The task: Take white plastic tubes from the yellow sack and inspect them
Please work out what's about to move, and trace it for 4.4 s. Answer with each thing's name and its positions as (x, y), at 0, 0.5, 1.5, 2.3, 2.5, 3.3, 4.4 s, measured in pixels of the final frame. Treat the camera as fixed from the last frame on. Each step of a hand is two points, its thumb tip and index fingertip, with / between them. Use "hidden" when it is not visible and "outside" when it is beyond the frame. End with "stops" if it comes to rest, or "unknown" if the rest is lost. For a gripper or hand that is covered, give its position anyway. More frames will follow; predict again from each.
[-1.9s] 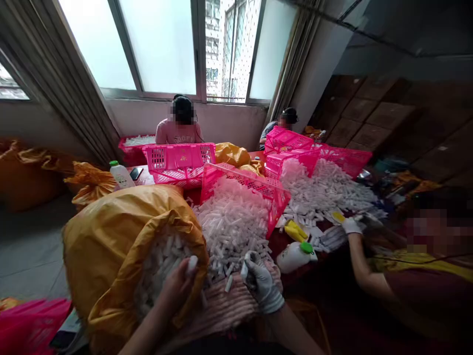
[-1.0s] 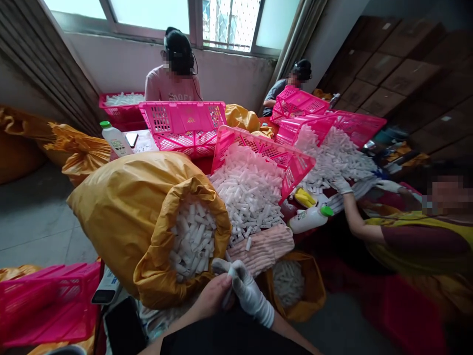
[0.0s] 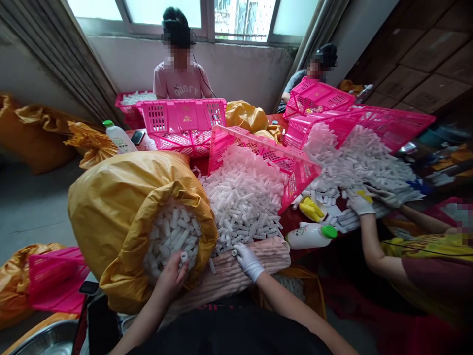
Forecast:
white plastic tube: (183, 259) (208, 273) (201, 287) hidden hidden hidden hidden
white plastic tube: hidden hidden hidden hidden hidden (194, 275) (206, 271)
left hand: (189, 260)/(191, 256) (207, 279)/(214, 272) (199, 284)/(210, 294) (184, 261)/(183, 255) (168, 248)/(161, 240) (184, 279)/(190, 270) (203, 273)/(206, 283)
right hand: (231, 252)/(230, 250) (216, 275)/(207, 261) (216, 263)/(205, 266) (264, 270)/(268, 267) (249, 270)/(247, 271) (197, 263)/(208, 267) (216, 244)/(210, 251)

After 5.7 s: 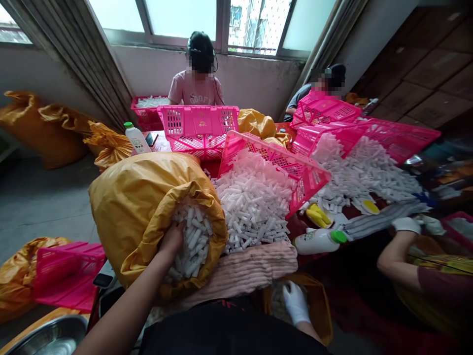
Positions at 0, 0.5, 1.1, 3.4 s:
white plastic tube: hidden (196, 252) (228, 272) hidden
left hand: (179, 232)/(186, 223) (199, 253)/(201, 248) (227, 279)/(234, 270) (208, 263)/(212, 255)
right hand: (278, 274)/(277, 274) (232, 226)/(233, 217) (232, 263)/(235, 264) (234, 243)/(226, 240)

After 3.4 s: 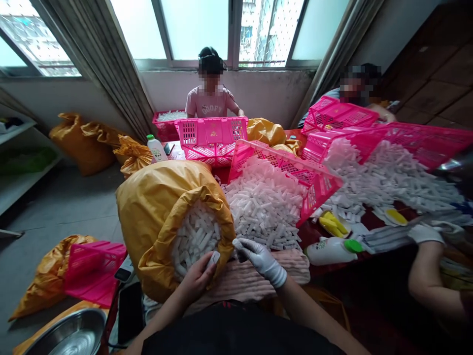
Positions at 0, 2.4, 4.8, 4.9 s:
left hand: (215, 263)/(219, 256) (206, 241)/(208, 239) (232, 271)/(232, 273) (232, 270)/(233, 272)
right hand: (240, 246)/(233, 242) (274, 268)/(268, 260) (259, 244)/(256, 241) (250, 240)/(249, 232)

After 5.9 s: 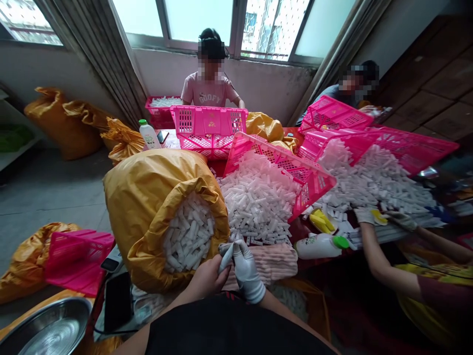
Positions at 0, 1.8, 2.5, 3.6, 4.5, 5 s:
white plastic tube: hidden hidden (210, 250) (227, 250) (228, 263) hidden
left hand: (227, 266)/(224, 269) (196, 228)/(201, 223) (213, 252)/(215, 246) (224, 252)/(227, 264) (233, 249)/(233, 277) (194, 227)/(198, 225)

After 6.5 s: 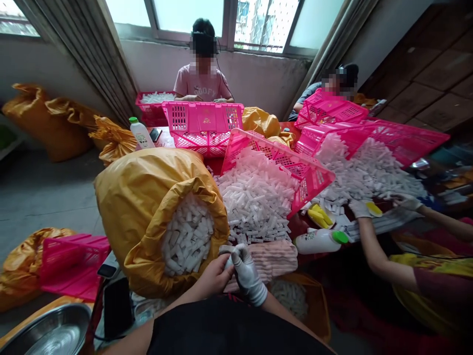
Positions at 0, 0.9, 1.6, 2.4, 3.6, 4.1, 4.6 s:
white plastic tube: hidden (209, 233) (236, 247) (239, 259) hidden hidden hidden
white plastic tube: hidden hidden hidden hidden hidden (210, 234) (211, 247)
left hand: (237, 265)/(241, 261) (210, 235)/(211, 228) (235, 255)/(243, 253) (241, 250)/(243, 269) (205, 232)/(213, 225) (207, 239)/(210, 228) (216, 254)/(217, 245)

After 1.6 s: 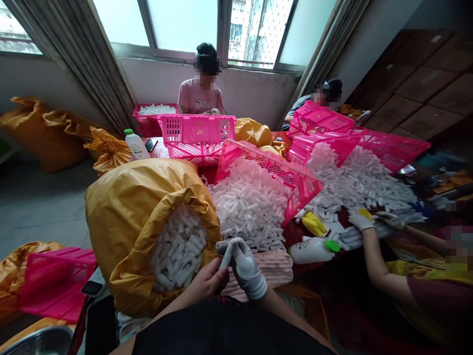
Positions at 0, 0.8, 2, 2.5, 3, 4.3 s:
white plastic tube: (225, 259) (228, 272) hidden hidden hidden hidden
white plastic tube: hidden hidden hidden (202, 245) (202, 260) (207, 280)
left hand: (225, 267)/(233, 264) (230, 263)/(233, 283) (197, 243)/(206, 235) (199, 251)/(203, 239) (206, 266)/(208, 257) (207, 280)/(214, 287)
right hand: (234, 243)/(226, 247) (237, 258)/(229, 262) (267, 276)/(263, 278) (222, 251)/(226, 244) (223, 247)/(224, 245) (219, 251)/(202, 265)

